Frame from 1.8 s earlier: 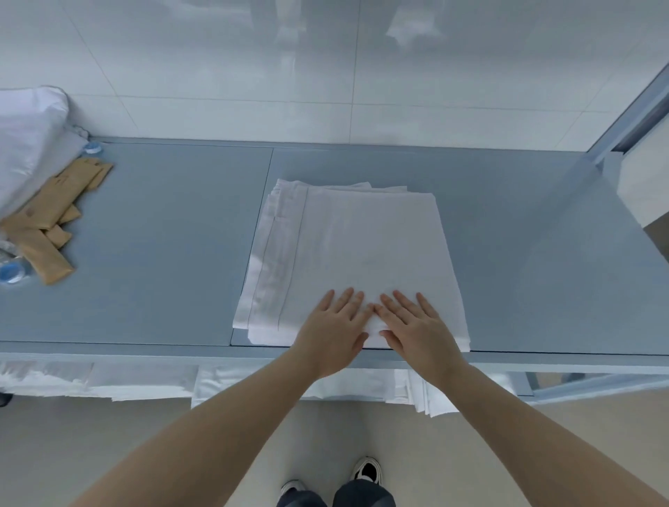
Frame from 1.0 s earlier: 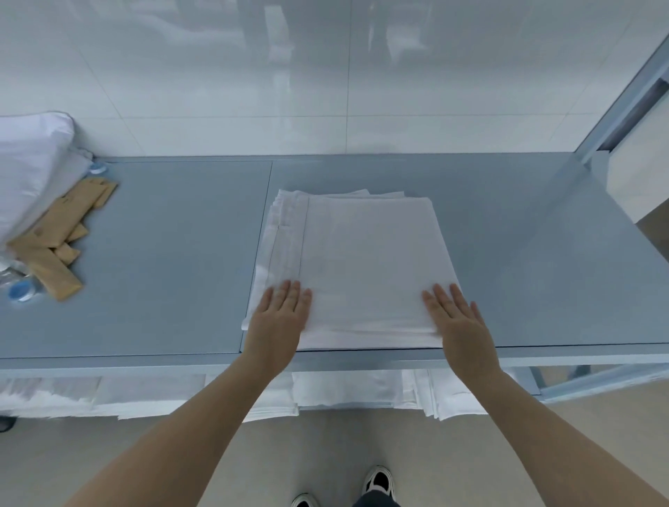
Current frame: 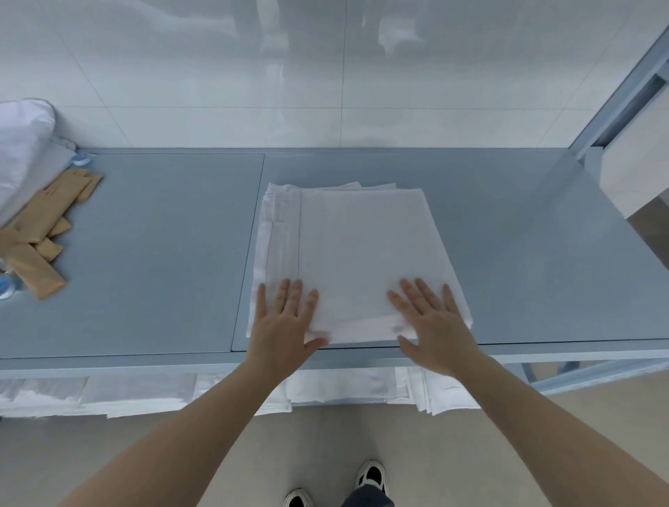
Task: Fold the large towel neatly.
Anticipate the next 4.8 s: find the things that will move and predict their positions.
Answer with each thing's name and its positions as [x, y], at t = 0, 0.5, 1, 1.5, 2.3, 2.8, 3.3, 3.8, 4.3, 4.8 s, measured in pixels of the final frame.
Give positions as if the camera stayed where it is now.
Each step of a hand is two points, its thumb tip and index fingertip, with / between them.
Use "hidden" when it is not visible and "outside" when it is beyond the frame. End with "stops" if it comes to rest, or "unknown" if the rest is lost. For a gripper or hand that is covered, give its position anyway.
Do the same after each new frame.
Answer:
large folded white towel: [353, 261] [353, 261] [353, 261] [353, 261] [353, 261] [352, 270] [361, 280] [356, 329] [342, 371] [341, 411]
left hand: [327, 334]/[311, 289] [302, 338]/[323, 289] [343, 306]/[331, 269] [314, 234]/[306, 211] [325, 230]/[308, 207] [306, 265]/[279, 238] [304, 279]/[273, 249] [298, 319]/[265, 284] [283, 357]/[256, 312] [277, 383]/[258, 333]
right hand: [402, 330]/[395, 285] [417, 329]/[397, 291] [346, 306]/[338, 277] [315, 233]/[313, 213] [392, 223]/[402, 207] [395, 259]/[414, 236] [402, 268]/[432, 244] [409, 313]/[440, 283] [412, 358]/[439, 322] [421, 382]/[448, 339]

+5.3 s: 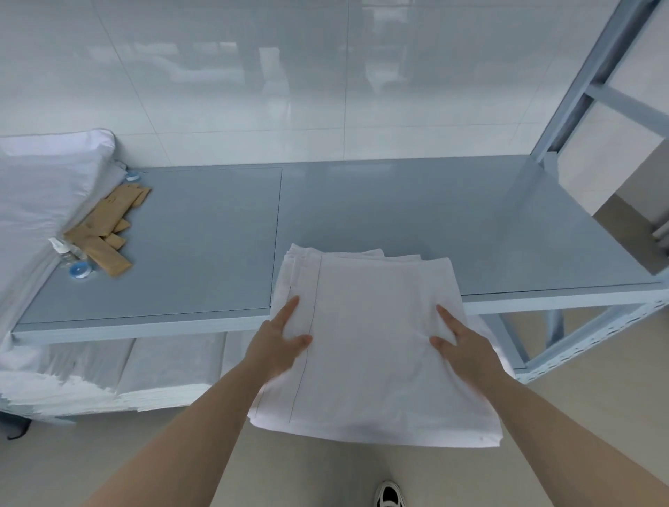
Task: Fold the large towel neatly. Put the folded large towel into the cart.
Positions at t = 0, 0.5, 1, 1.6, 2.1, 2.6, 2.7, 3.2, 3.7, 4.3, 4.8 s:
large folded white towel: [371, 345] [462, 376] outside outside outside outside outside outside outside outside outside
left hand: [310, 332]/[299, 294] [401, 337]/[404, 295] [658, 451]/outside outside outside outside outside outside outside outside outside
right hand: [432, 334]/[440, 303] [545, 392]/[560, 360] outside unknown

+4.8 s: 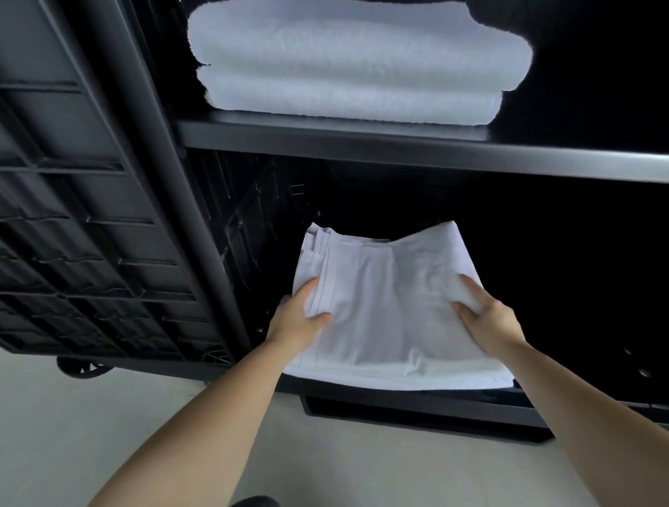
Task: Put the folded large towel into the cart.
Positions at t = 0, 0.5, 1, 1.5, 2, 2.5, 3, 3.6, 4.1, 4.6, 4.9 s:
large folded white towel: [389, 312] [386, 310] [384, 305] [383, 295] stops
left hand: [330, 311]/[315, 275] [371, 393]/[373, 323] [344, 361]/[364, 318] [363, 313]/[359, 307] [354, 313]/[335, 281] [355, 316]/[335, 280] [354, 315]/[334, 282] [346, 324]/[333, 294] [344, 342]/[327, 316] [361, 244]/[322, 228] unknown
right hand: [454, 301]/[461, 274] [385, 383]/[389, 322] [429, 409]/[406, 350] [388, 326]/[382, 307] [420, 287]/[429, 269] [375, 252]/[382, 239] [362, 295]/[369, 274] [441, 328]/[438, 303] [450, 351]/[449, 324] [605, 268]/[544, 263] unknown

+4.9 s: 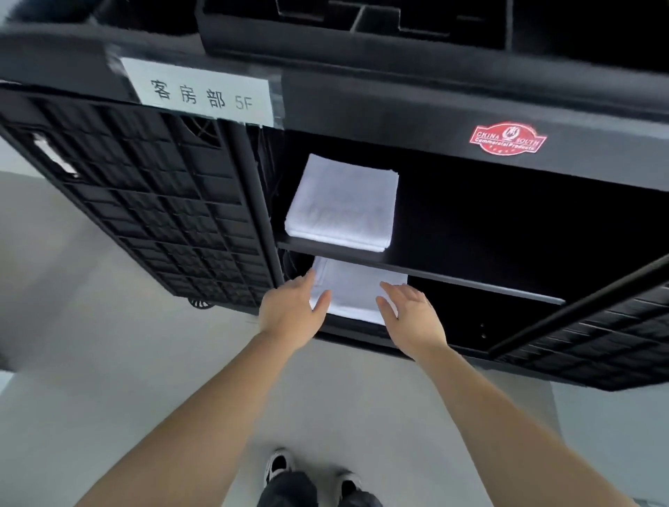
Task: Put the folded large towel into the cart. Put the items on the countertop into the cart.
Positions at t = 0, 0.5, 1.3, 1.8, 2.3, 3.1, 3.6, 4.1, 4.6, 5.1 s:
left hand: [325, 288]/[310, 265] [246, 340]/[217, 316] unknown
right hand: [381, 297]/[383, 280] [289, 324]/[286, 292] outside unknown

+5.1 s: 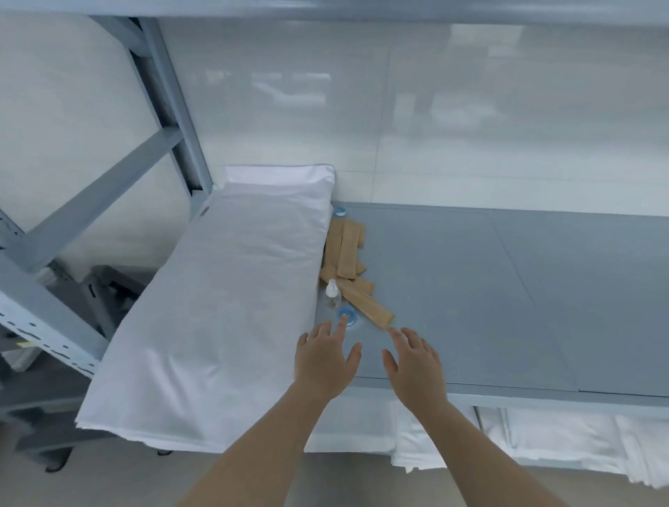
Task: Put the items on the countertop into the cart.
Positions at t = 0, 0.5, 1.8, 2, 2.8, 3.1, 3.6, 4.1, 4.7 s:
long brown paper packet: [367, 305] [367, 305] [369, 323] [375, 323] [522, 318] outside hidden hidden hidden
small round blue wrapped item: [347, 315] [347, 315] [351, 351] [349, 349] [456, 327] [632, 415] outside hidden hidden
left hand: [357, 340]/[340, 311] [365, 331]/[358, 302] [360, 352]/[356, 328] [359, 350]/[354, 331] [464, 334]/[460, 311] [636, 430]/[636, 399] outside unknown
right hand: [386, 347]/[393, 324] [368, 324]/[372, 298] [382, 349]/[386, 337] [391, 347]/[392, 344] [535, 361]/[533, 366] outside unknown

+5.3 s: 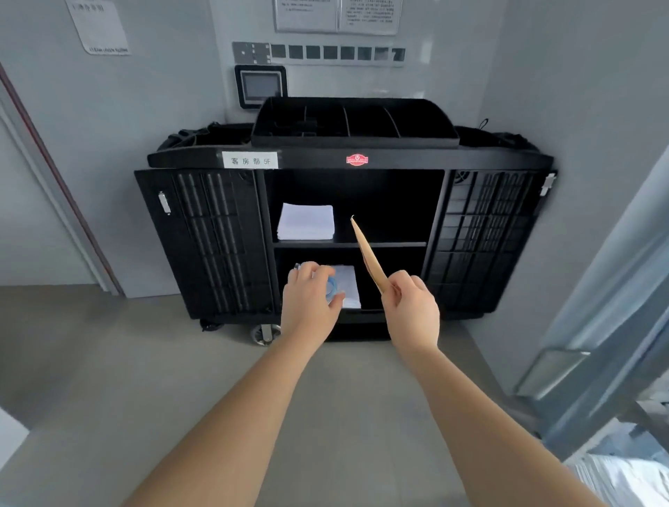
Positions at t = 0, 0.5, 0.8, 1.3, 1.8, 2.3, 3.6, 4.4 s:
long brown paper packet: [371, 258] [385, 174] [378, 139] [375, 101] [366, 100] [362, 122] [352, 134] [351, 128]
small round blue wrapped item: [330, 286] [354, 194] [353, 163] [354, 124] [348, 108] [346, 108] [341, 115] [340, 114]
left hand: [340, 289]/[332, 272] [360, 195]/[353, 183] [358, 165]/[353, 155] [360, 125]/[354, 116] [352, 110]/[348, 101] [349, 110]/[346, 102] [346, 114]/[342, 108] [344, 115]/[342, 107]
right hand: [393, 287]/[392, 295] [399, 188]/[399, 194] [390, 154]/[390, 160] [383, 113]/[383, 115] [374, 107]/[373, 109] [364, 124]/[363, 123] [353, 143]/[349, 136] [349, 122]/[352, 115]

